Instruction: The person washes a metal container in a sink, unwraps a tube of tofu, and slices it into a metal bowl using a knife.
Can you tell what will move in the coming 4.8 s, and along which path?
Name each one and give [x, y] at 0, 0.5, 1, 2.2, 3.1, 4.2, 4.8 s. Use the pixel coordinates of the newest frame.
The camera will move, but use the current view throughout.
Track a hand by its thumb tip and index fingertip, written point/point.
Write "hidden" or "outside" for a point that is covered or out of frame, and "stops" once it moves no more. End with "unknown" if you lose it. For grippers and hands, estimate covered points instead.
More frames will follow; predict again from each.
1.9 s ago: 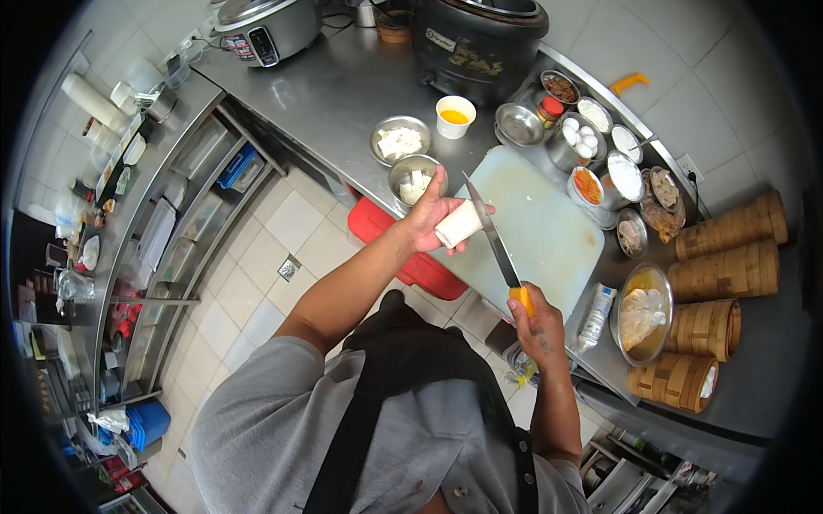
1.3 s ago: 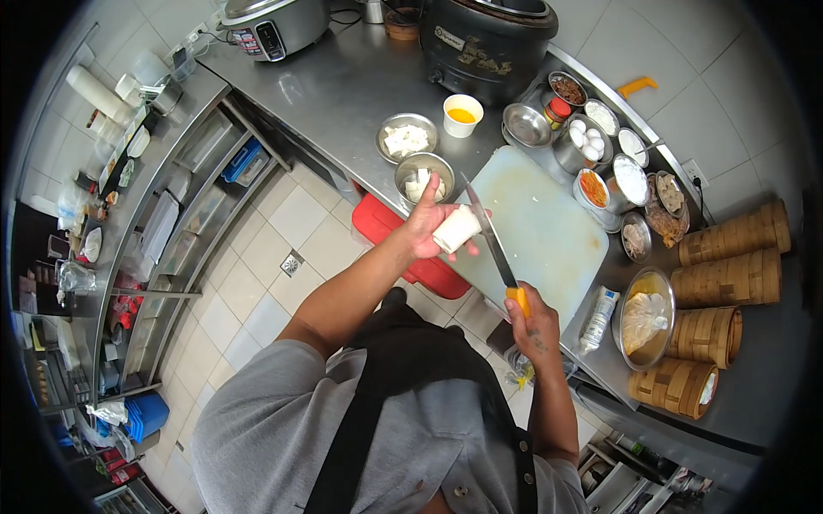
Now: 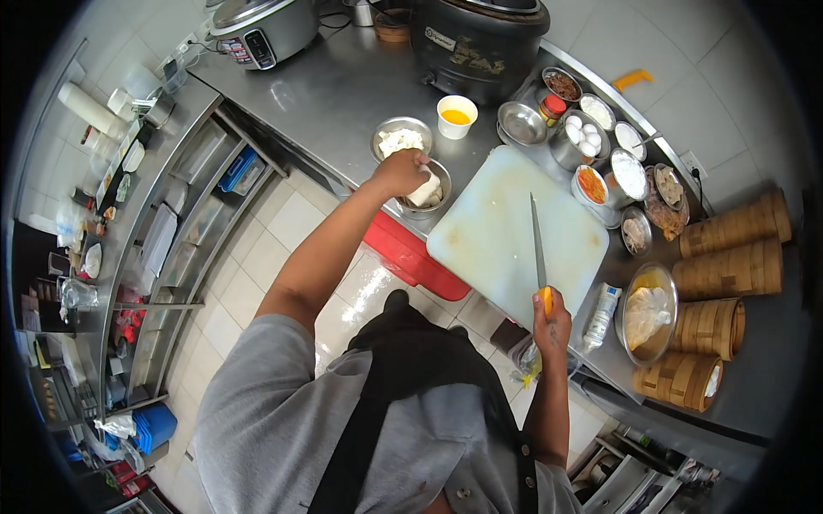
knife with orange handle: [541, 270] [547, 249] [550, 255] [545, 273] [511, 262] [507, 248] [515, 255]
white tofu tube half: [598, 329] [598, 329] [600, 316] [491, 235] [494, 235] [489, 235] [484, 228]
white tofu tube half: [607, 301] [607, 301] [606, 299] [515, 234] stops
left hand: [426, 174]/[425, 161] [400, 174]/[396, 174] [456, 208]/[457, 208] [482, 249]/[489, 229] [488, 246]/[497, 231] [486, 245]/[494, 228] [481, 241]/[482, 210]
right hand: [539, 297]/[547, 290] [542, 275]/[564, 264] [589, 317]/[598, 321] [537, 298]/[546, 291] [506, 288]/[518, 289] [505, 276]/[517, 274] [502, 283]/[513, 283]

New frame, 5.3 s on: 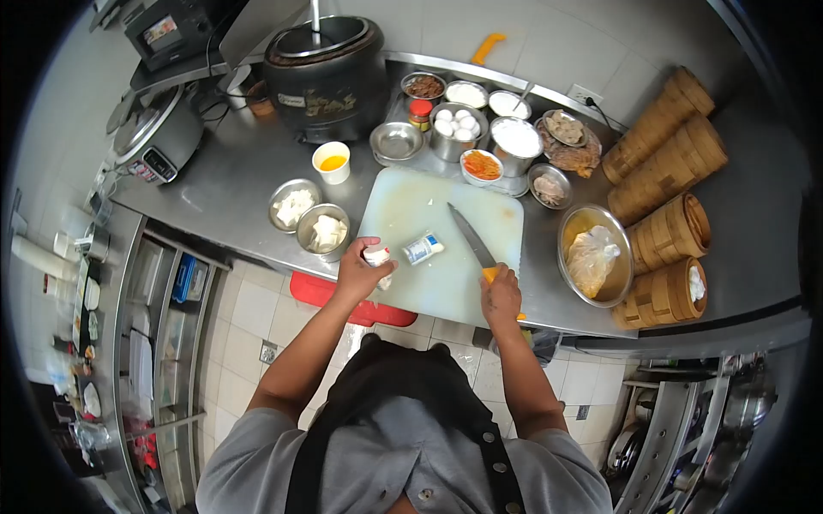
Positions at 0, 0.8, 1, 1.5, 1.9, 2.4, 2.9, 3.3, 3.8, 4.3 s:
white tofu tube half: [378, 261] [399, 256] [394, 261] [373, 263] [366, 272] [384, 272] [400, 275] [415, 281] [426, 283] [433, 284]
clear printed plastic wrapper: [378, 263] [404, 258] [399, 260] [379, 261] [371, 270] [389, 270] [407, 274] [423, 280] [436, 282] [442, 284]
left hand: [394, 262]/[377, 242] [382, 243]/[394, 237] [375, 250]/[394, 245] [362, 259]/[375, 248] [354, 267]/[374, 254] [366, 269]/[397, 254] [384, 273]/[414, 252] [406, 277]/[428, 259] [408, 278]/[437, 262] [418, 282]/[445, 265]
right hand: [484, 279]/[501, 266] [431, 266]/[430, 256] [429, 257]/[427, 254] [393, 251]/[392, 241] [376, 258]/[376, 251] [404, 267]/[406, 258] [416, 265]/[416, 256] [421, 268]/[424, 257] [441, 282]/[446, 273] [446, 285]/[445, 272]

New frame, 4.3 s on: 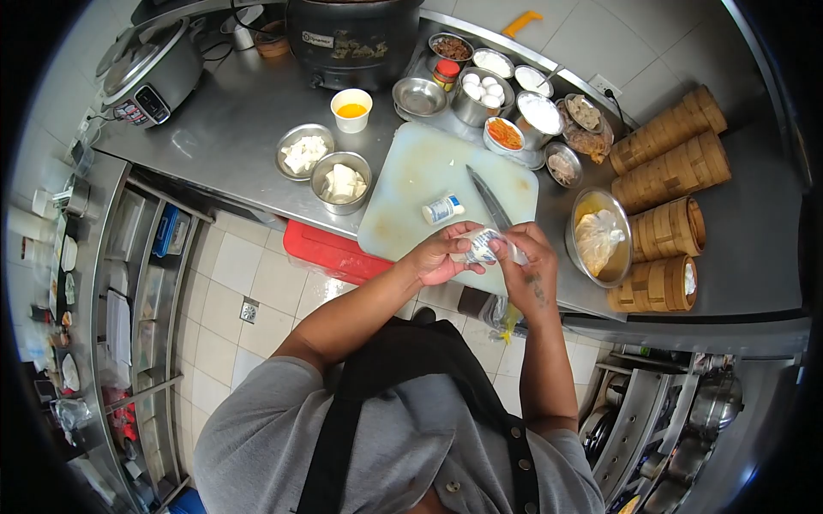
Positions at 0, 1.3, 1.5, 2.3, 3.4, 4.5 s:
knife with orange handle: [496, 211] [496, 211] [496, 211] [496, 211] [496, 211] [418, 241]
white tofu tube half: [480, 245] [459, 233] [455, 233] [450, 232] [403, 221] [385, 193]
clear printed plastic wrapper: [489, 245] [521, 219] [547, 242] hidden hidden hidden
left hand: [463, 242]/[485, 227] [446, 224]/[470, 215] [440, 223]/[465, 215] [435, 214]/[456, 214] [378, 189]/[412, 200] [354, 175]/[387, 172]
right hand: [498, 247]/[498, 233] [539, 211]/[530, 207] [556, 230]/[542, 223] [534, 327]/[531, 324] [426, 217]/[448, 185] [431, 283]/[440, 260]

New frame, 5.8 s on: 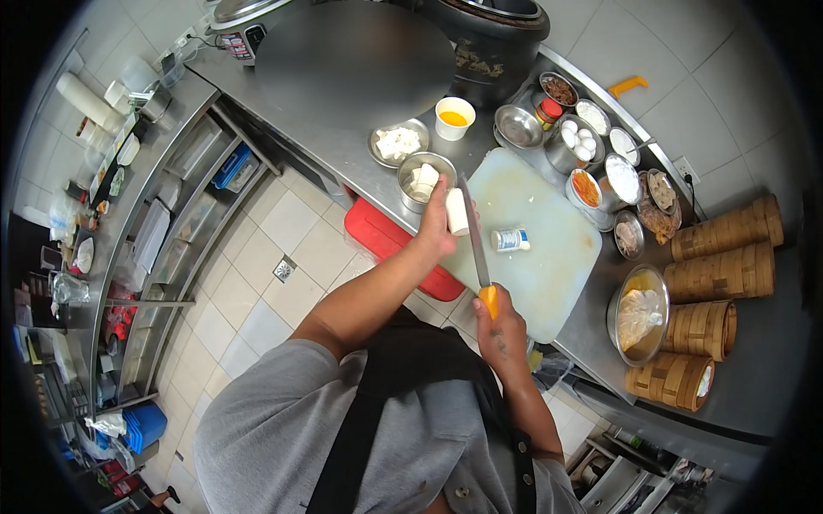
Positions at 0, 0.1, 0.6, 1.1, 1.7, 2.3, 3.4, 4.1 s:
knife with orange handle: [481, 263] [487, 263] [483, 269] [477, 278] [504, 259] [497, 263] [498, 266] [493, 261]
white tofu tube half: [457, 212] [458, 212] [460, 213] [465, 218] [457, 220] [460, 225] [455, 221] [434, 198]
left hand: [445, 176]/[467, 192] [447, 176]/[466, 190] [455, 178]/[473, 190] [449, 177]/[476, 200] [434, 166]/[483, 208] [436, 162]/[494, 215] [421, 162]/[484, 202] [438, 167]/[460, 179]
right hand: [481, 302]/[494, 287] [485, 301]/[493, 290] [482, 304]/[484, 295] [493, 298]/[478, 300] [509, 304]/[512, 290] [504, 298]/[511, 282] [510, 301]/[516, 284] [504, 294]/[505, 281]

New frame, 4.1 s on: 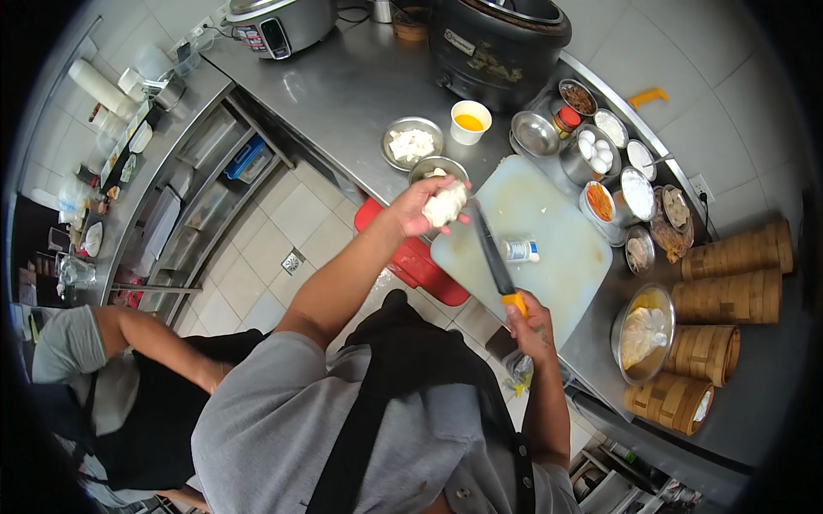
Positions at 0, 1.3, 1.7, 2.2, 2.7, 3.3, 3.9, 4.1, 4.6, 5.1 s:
knife with orange handle: [500, 272] [591, 237] [566, 233] [552, 271] [564, 286] stops
white tofu tube half: [445, 204] [440, 186] stops
white tofu tube half: [521, 251] [521, 251] [521, 251] [534, 252] [529, 240] [517, 206] [573, 247] [581, 256] [565, 280] [561, 303]
red and blue plastic wrapper: [521, 251] [521, 251] [521, 251] [534, 252] [530, 241] [520, 209] [575, 250] [585, 257] [570, 279] [567, 303]
left hand: [450, 175]/[472, 188] [494, 196]/[494, 192] [456, 184]/[466, 179] [502, 269]/[532, 256] [536, 220]/[538, 227] [509, 180]/[519, 189] [568, 229]/[578, 237] [577, 245]/[589, 249] [556, 268]/[574, 269] [554, 291]/[572, 290]
right hand: [509, 307]/[511, 293] [578, 255]/[570, 260] [552, 247]/[541, 257] [527, 289]/[536, 308] [555, 244]/[553, 246] [542, 205]/[536, 209] [601, 255]/[602, 253] [613, 261]/[614, 259] [598, 282]/[599, 279] [588, 308]/[593, 301]

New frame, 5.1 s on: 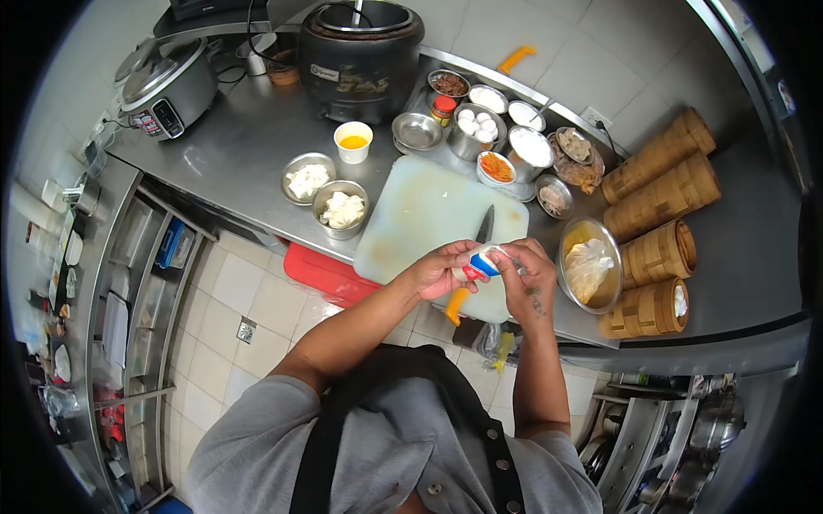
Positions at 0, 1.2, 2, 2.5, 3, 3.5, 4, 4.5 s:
knife with orange handle: [482, 236] [482, 236] [482, 236] [482, 236] [478, 253] [490, 261] [441, 297] [437, 302]
white tofu tube half: [478, 265] [541, 291] [485, 291] [474, 272] [408, 259] [397, 257] stops
red and blue plastic wrapper: [484, 262] [561, 281] [536, 340] hidden hidden hidden hidden hidden
left hand: [465, 255]/[484, 249] [529, 277]/[546, 276] [482, 264]/[490, 275] [485, 272]/[475, 263] [382, 240]/[411, 240] [364, 235]/[402, 238] [355, 231]/[392, 232] [356, 235]/[397, 237]
right hand: [498, 255]/[501, 249] [591, 286]/[590, 279] [531, 352]/[529, 348] [489, 258]/[474, 258] [449, 277]/[467, 259] [490, 288]/[495, 279] [455, 319]/[457, 311] [451, 323]/[453, 311]

